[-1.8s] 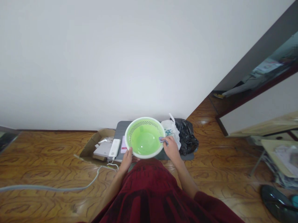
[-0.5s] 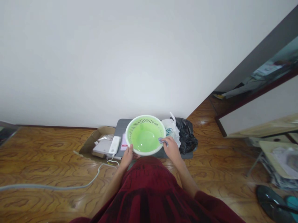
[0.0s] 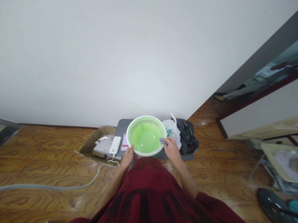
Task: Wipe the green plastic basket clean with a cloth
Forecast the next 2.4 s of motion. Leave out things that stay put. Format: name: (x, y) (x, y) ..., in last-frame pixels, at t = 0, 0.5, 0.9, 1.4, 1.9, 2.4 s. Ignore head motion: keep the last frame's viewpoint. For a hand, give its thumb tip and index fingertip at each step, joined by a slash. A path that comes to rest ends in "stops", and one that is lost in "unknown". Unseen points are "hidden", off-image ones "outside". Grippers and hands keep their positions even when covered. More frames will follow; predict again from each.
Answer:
small grey-blue cloth: (163, 141) (163, 140) (162, 143) (159, 147) (139, 150) (147, 145)
left hand: (133, 145)/(136, 147) (134, 145)/(136, 148) (134, 143)/(132, 144) (133, 139)/(128, 131) stops
right hand: (166, 143)/(162, 141) (166, 142)/(162, 140) (165, 145)/(161, 142) (162, 150)/(157, 147) (141, 151)/(138, 150) (150, 147)/(147, 147)

